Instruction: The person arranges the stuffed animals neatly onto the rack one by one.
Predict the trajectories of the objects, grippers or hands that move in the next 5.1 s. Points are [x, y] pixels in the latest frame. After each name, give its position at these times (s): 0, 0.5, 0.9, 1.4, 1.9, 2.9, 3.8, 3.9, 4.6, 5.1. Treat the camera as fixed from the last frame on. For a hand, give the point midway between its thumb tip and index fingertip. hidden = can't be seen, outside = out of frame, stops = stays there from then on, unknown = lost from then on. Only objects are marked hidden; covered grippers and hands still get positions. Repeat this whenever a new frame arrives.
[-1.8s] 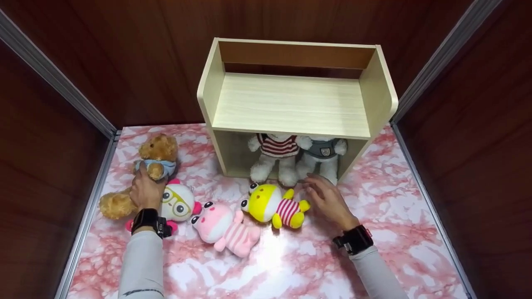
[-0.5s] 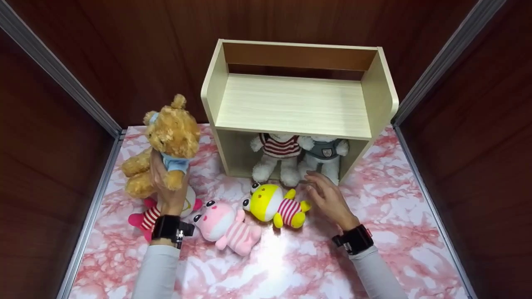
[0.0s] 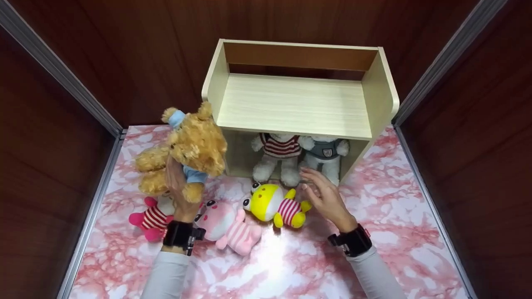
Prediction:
brown teddy bear in a light blue shirt: [185, 156] [215, 160] [237, 167] [244, 172] [247, 174] [269, 179] [267, 182] [267, 182] [262, 182] [242, 181]
left hand: [190, 157] [212, 165] [239, 171] [247, 176] [249, 179] [249, 164] [258, 179] [260, 180] [259, 183] [240, 181]
right hand: [306, 177] [299, 170] [298, 161] [292, 162] [287, 168] [307, 158] [299, 153] [299, 152] [290, 146] [293, 144]

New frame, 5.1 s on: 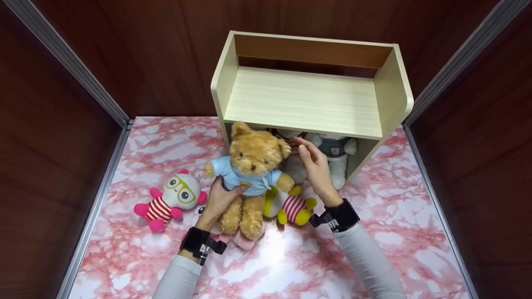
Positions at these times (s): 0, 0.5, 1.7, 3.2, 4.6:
brown teddy bear in a light blue shirt: [248, 176] [234, 175] [234, 176] [260, 168] [261, 144]
left hand: [245, 176] [232, 175] [231, 176] [255, 164] [253, 129]
right hand: [301, 141] [292, 148] [276, 161] [288, 159] [284, 160]

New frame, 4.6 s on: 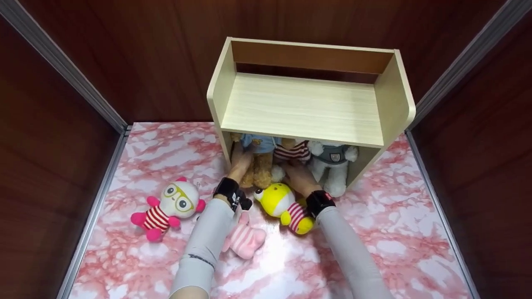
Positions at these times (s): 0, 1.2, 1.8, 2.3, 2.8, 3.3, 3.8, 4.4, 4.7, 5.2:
left hand: [252, 136] [260, 151] [270, 154] [271, 155] [267, 159] [263, 167] [257, 170] [252, 178] stops
right hand: [284, 167] [286, 168] [285, 168] [285, 169] [283, 170] [288, 171] [301, 174] [301, 186] [300, 192] [294, 203]

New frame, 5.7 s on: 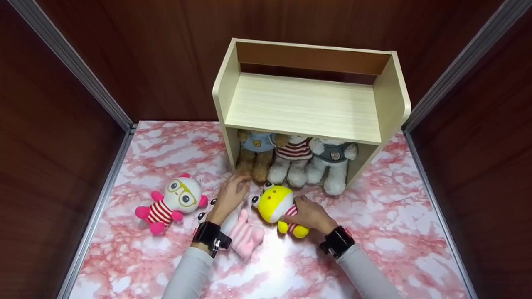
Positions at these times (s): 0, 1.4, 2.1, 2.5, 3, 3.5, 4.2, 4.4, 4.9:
yellow frog plush in a striped shirt: [281, 209] [286, 186] [285, 181] [288, 182] [291, 182] [300, 176] [337, 145] [348, 130] [355, 97]
left hand: [253, 178] [269, 170] [274, 168] [277, 167] [279, 166] [269, 167] [255, 173] stops
right hand: [290, 208] [295, 187] [295, 185] [300, 185] [301, 184] [311, 179] [347, 148] [357, 134] [364, 101]

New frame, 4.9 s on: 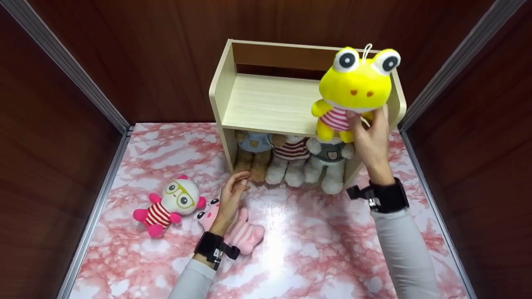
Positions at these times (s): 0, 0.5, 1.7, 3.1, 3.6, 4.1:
yellow frog plush in a striped shirt: [351, 96] [350, 79] [352, 66] stops
left hand: [251, 175] [250, 175] [250, 180] [246, 180] [242, 181] [228, 187]
right hand: [359, 100] [360, 84] [361, 73] [368, 97] [358, 116] [341, 136]

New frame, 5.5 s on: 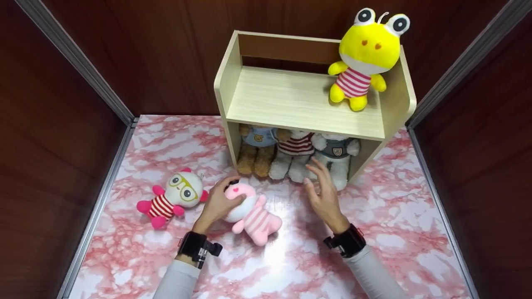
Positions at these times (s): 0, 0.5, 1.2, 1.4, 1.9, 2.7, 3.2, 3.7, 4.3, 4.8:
pink frog plush: [249, 210] [261, 202] [265, 200] [266, 197] [273, 183] [279, 177] [280, 174] [283, 171] [293, 155] [300, 136]
left hand: [247, 184] [258, 175] [267, 173] [269, 172] [259, 168] [271, 166] [273, 163] [269, 160] [253, 176] [253, 182]
right hand: [310, 171] [293, 181] [276, 200] [278, 198] [287, 187] [291, 183] [293, 183] [294, 179] [301, 166] [307, 148]

